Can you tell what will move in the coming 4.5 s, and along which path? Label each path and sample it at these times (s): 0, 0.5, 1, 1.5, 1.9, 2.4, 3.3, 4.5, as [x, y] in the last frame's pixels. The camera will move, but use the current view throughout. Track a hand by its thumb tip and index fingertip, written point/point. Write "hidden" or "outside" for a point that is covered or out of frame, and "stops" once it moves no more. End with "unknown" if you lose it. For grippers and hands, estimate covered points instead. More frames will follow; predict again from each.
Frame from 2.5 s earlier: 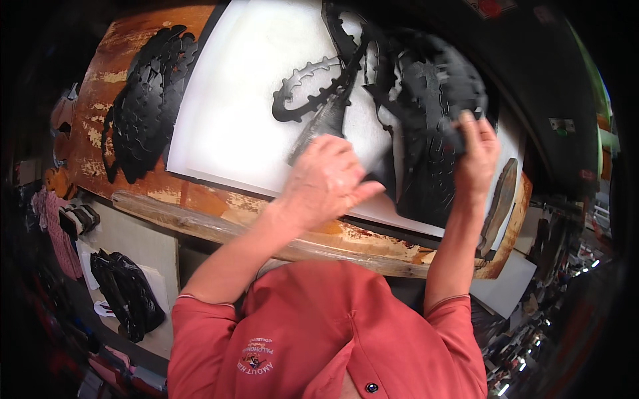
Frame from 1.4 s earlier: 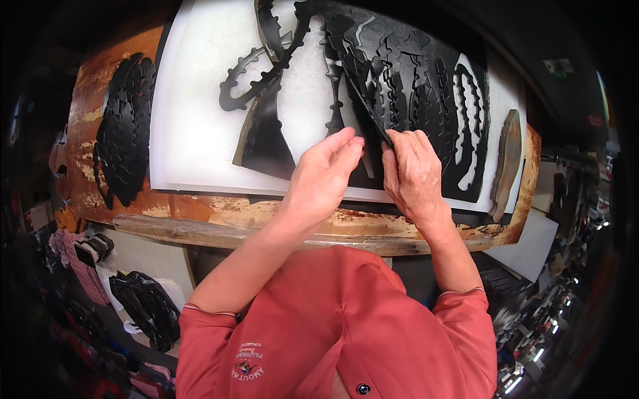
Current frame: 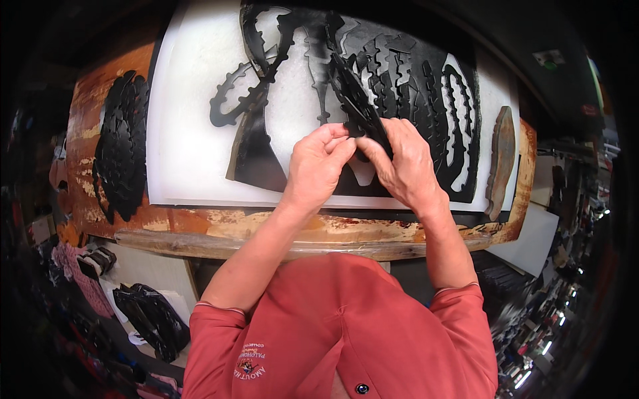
bunch of black notched rubber cutouts: [357, 98] [551, 107] [425, 99] [411, 97] [441, 101] [451, 106] [427, 92] [579, 88]
black notched rubber ring: hidden [339, 89] [349, 110] stops
left hand: [352, 140]/[356, 132] [316, 126]/[316, 117] [389, 171]/[371, 139] [400, 134]/[406, 127] [396, 156]/[393, 124] [416, 134]/[402, 129] [425, 125]/[421, 131] [365, 185]/[371, 180]
right hand: [369, 138]/[373, 129] [556, 131]/[546, 128] [428, 156]/[432, 146] [418, 152]/[426, 140] [449, 140]/[439, 141] [463, 137]/[451, 136] [443, 135]/[441, 132] [584, 138]/[577, 131]

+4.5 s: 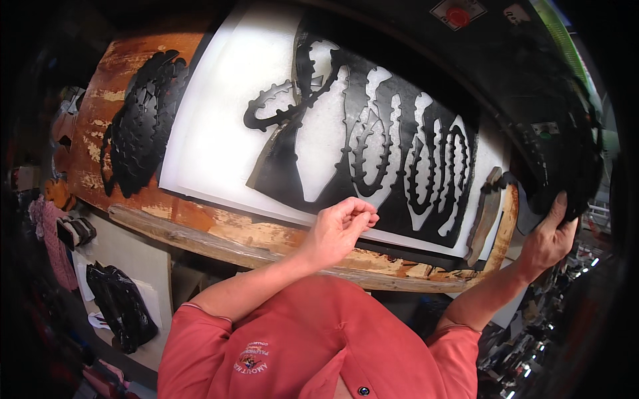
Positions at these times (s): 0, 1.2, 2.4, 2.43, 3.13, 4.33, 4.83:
bunch of black notched rubber cutouts: [564, 155] [482, 80] [150, 109] [148, 110] [142, 120] stops
large black rubber sheet: [369, 140] [369, 140] [369, 140] [369, 140] [373, 144] [351, 165] [366, 158]
sole-shaped cutting die: [484, 217] [484, 217] [484, 217] [484, 217] [485, 202] [481, 193] [484, 198]
left hand: [369, 216]/[373, 213] [336, 231]/[344, 221] [261, 231]/[266, 225] [268, 234]/[273, 226] [399, 237]/[409, 224] [360, 310]/[349, 299] [327, 281]/[334, 268]
right hand: [561, 195]/[556, 190] [512, 121]/[505, 103] [123, 177]/[134, 148] [127, 176]/[136, 147] [468, 215]/[491, 211] [471, 189]/[494, 188] [472, 206]/[497, 188]

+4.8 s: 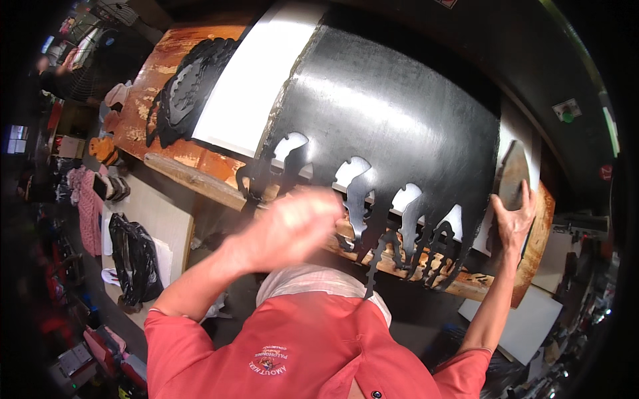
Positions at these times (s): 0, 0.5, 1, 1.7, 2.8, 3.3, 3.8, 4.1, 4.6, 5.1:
large black rubber sheet: [384, 140] [384, 140] [390, 131] [371, 139] [386, 146] [362, 146] stops
sole-shaped cutting die: [510, 190] [368, 108] [360, 91] [325, 80] [306, 70] [296, 103] stops
sliding wooden press table with white cutting board: [344, 145] [344, 145] [344, 145] [344, 145] [344, 145] [346, 160] [356, 163] [344, 163] [340, 158] [332, 147]
left hand: [325, 237]/[333, 223] [289, 145]/[286, 115] [292, 124]/[286, 123] [266, 115]/[257, 111] [267, 111]/[262, 104] [280, 189]/[275, 184] [287, 173]/[275, 181] [289, 169]/[276, 178] [291, 165]/[280, 171] [294, 174]/[281, 181]
right hand: [497, 198]/[524, 179] [423, 130]/[384, 108] [339, 150]/[370, 106] [314, 137]/[334, 94] [294, 117]/[309, 76] [328, 137]/[349, 105] [576, 212]/[565, 207] [497, 223]/[487, 229] [454, 213]/[450, 221] [474, 218]/[467, 224]

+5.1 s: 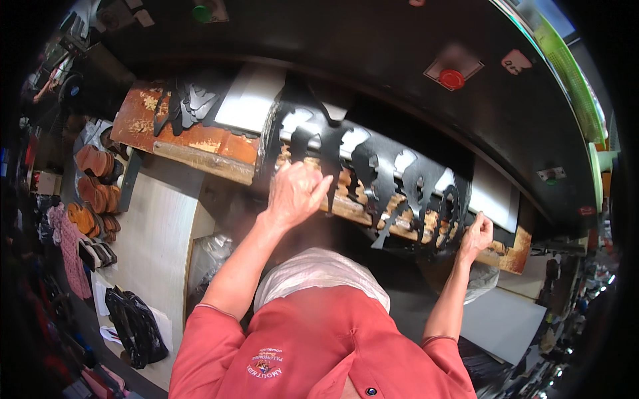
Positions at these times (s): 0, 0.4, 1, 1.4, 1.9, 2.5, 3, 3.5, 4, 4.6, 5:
sole-shaped cutting die: [334, 106] [335, 82] [349, 68] [367, 60] [399, 81] [388, 87] [385, 105] [381, 125] stops
sliding wooden press table with white cutting board: [334, 160] [319, 144] [319, 144] [319, 144] [319, 144] [319, 144] [341, 152] [361, 164] [355, 166] [351, 161] [345, 166]
left hand: [329, 180]/[314, 188] [318, 153]/[309, 157] [328, 106]/[325, 86] [342, 124]/[339, 98] [332, 118]/[334, 91] [329, 111]/[334, 95] [333, 184]/[325, 186] [325, 159]/[313, 166] [330, 141]/[314, 149] [332, 136]/[314, 145] [331, 189]/[316, 196]
right hand: [481, 210]/[474, 216] [345, 111]/[370, 84] [344, 90]/[358, 67] [378, 68]/[377, 60] [387, 108]/[405, 79] [375, 119]/[397, 85] [379, 133]/[408, 105] [554, 169]/[544, 167] [470, 196]/[466, 198] [460, 195]/[459, 193] [470, 227]/[471, 223]

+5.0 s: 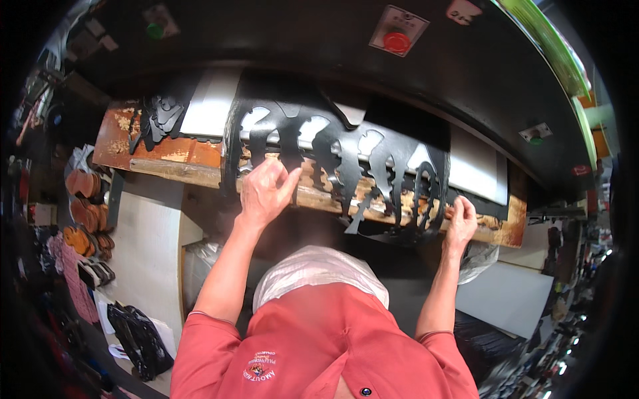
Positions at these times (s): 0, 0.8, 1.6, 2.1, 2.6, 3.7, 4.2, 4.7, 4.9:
sole-shaped cutting die: [348, 110] [359, 108] [403, 106] [420, 113] [394, 114] [409, 154] stops
sliding wooden press table with white cutting board: [319, 155] [306, 166] [306, 166] [306, 166] [306, 166] [331, 183] [334, 195] [331, 191] [330, 184]
left hand: [297, 171]/[282, 179] [321, 157]/[316, 127] [331, 139]/[322, 135] [325, 142]/[315, 101] [324, 138]/[322, 110] [304, 212]/[300, 218] [306, 193]/[301, 200] [307, 186]/[299, 195] [307, 183]/[298, 191]
right hand: [455, 197]/[456, 193] [348, 136]/[365, 99] [415, 120]/[410, 103] [406, 148]/[427, 118] [384, 161]/[399, 128] [430, 143]/[442, 135] [515, 202]/[505, 206] [452, 207]/[450, 218] [451, 206]/[448, 214]

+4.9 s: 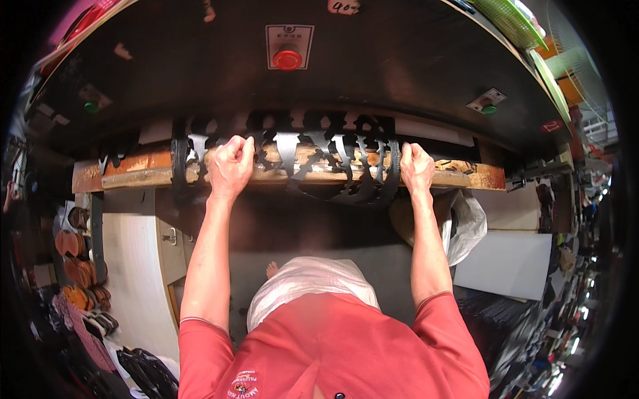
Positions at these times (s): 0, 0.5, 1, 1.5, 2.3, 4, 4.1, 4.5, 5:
sole-shaped cutting die: [328, 84] [328, 84] [318, 50] [324, 27] [396, 44] [356, 32] [356, 33] [360, 49] [369, 50]
sliding wooden press table with white cutting board: [290, 162] [284, 146] [293, 143] stops
left hand: [250, 141]/[243, 151] [251, 147]/[247, 157] [267, 109]/[272, 110] [317, 105]/[314, 78] [329, 106]/[333, 84] [293, 75]/[296, 69] [293, 75]/[296, 69] [295, 74]/[298, 69] [286, 84]/[289, 79]
right hand: [406, 143]/[406, 154] [411, 151]/[409, 159] [323, 100]/[345, 68] [349, 62]/[353, 55] [403, 92]/[416, 69] [354, 68]/[374, 53] [353, 68]/[373, 53] [365, 106]/[384, 81] [370, 104]/[384, 84]

